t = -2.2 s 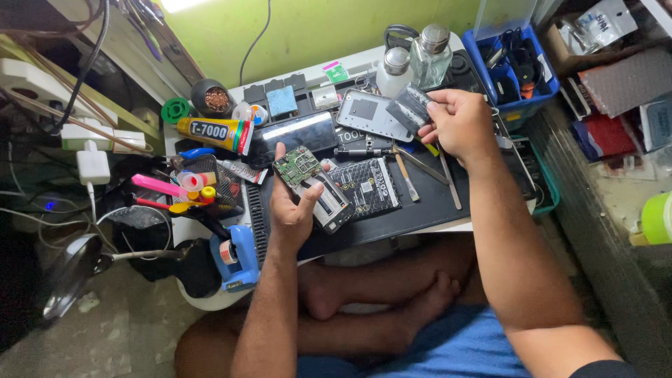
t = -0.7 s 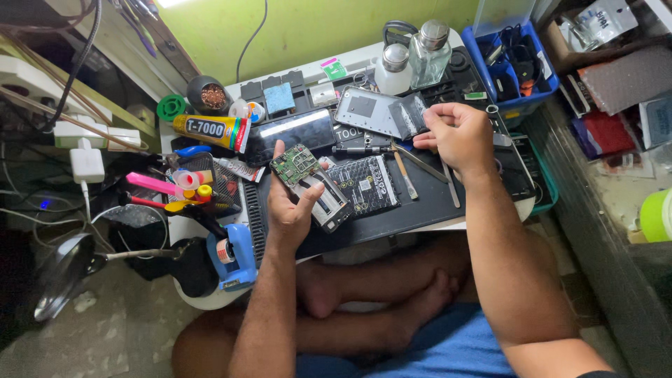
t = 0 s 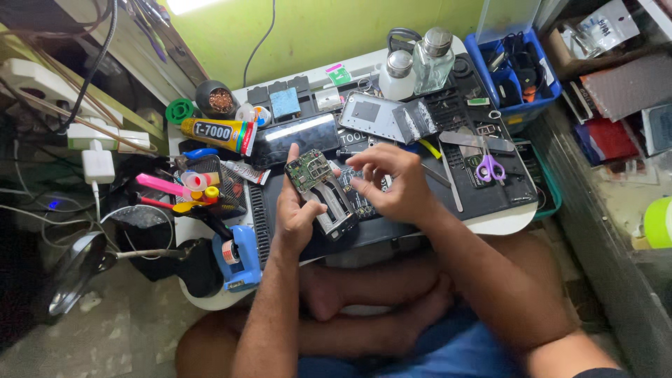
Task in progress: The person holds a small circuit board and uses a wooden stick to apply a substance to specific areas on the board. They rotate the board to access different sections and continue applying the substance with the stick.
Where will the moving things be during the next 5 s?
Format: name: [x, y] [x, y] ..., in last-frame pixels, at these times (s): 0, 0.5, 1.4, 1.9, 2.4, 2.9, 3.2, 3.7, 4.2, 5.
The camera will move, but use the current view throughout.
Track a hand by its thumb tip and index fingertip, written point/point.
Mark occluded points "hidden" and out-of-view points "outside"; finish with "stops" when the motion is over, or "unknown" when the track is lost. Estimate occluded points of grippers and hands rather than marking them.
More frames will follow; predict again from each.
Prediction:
opened phone chassis with green circuit board: [321, 193] [325, 196] [327, 202] [325, 198] [325, 194] [324, 194] [325, 194] [330, 191] [331, 192] [330, 182]
left hand: [324, 209]/[295, 147] [323, 203]/[303, 147] [322, 179]/[313, 147] [326, 186]/[310, 150] [330, 192]/[310, 153] [331, 189]/[310, 151] [330, 189]/[310, 152] [325, 179]/[304, 151] [318, 180]/[297, 154] [318, 181]/[295, 145]
right hand: [352, 175]/[351, 161] [335, 194]/[328, 179] [334, 192]/[331, 181] [331, 192]/[330, 178] [331, 190]/[327, 173] [336, 202]/[330, 172] [335, 200]/[330, 168] [336, 198]/[336, 159] [341, 240]/[331, 149] [334, 228]/[331, 154]

